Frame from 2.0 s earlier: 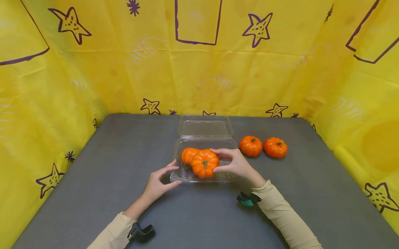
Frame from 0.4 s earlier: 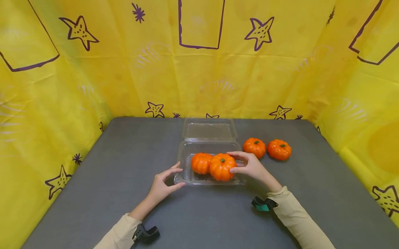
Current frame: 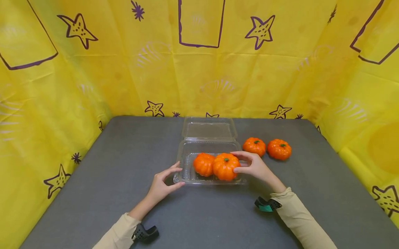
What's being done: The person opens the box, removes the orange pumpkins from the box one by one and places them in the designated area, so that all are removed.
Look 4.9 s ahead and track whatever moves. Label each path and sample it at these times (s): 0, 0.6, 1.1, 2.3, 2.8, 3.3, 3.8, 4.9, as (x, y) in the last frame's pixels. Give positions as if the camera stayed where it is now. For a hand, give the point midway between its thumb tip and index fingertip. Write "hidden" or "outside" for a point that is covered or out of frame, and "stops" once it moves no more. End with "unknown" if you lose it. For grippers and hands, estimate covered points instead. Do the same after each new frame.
small orange pumpkin: (226, 167) (241, 164) (255, 165) (260, 169) stops
right hand: (231, 162) (248, 161) (261, 163) (264, 168) (265, 165) (259, 158) (238, 156) (201, 165)

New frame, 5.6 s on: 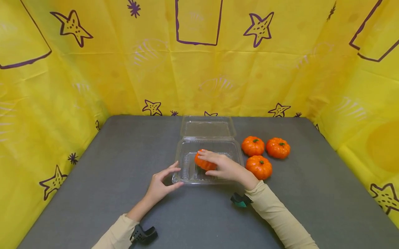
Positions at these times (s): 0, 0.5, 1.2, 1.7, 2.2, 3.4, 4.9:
small orange pumpkin: (206, 160) (209, 158) (211, 157) (212, 152) (226, 150) (259, 153) (287, 167)
right hand: (200, 167) (204, 161) (212, 157) (216, 150) (231, 149) (265, 153) (295, 167)

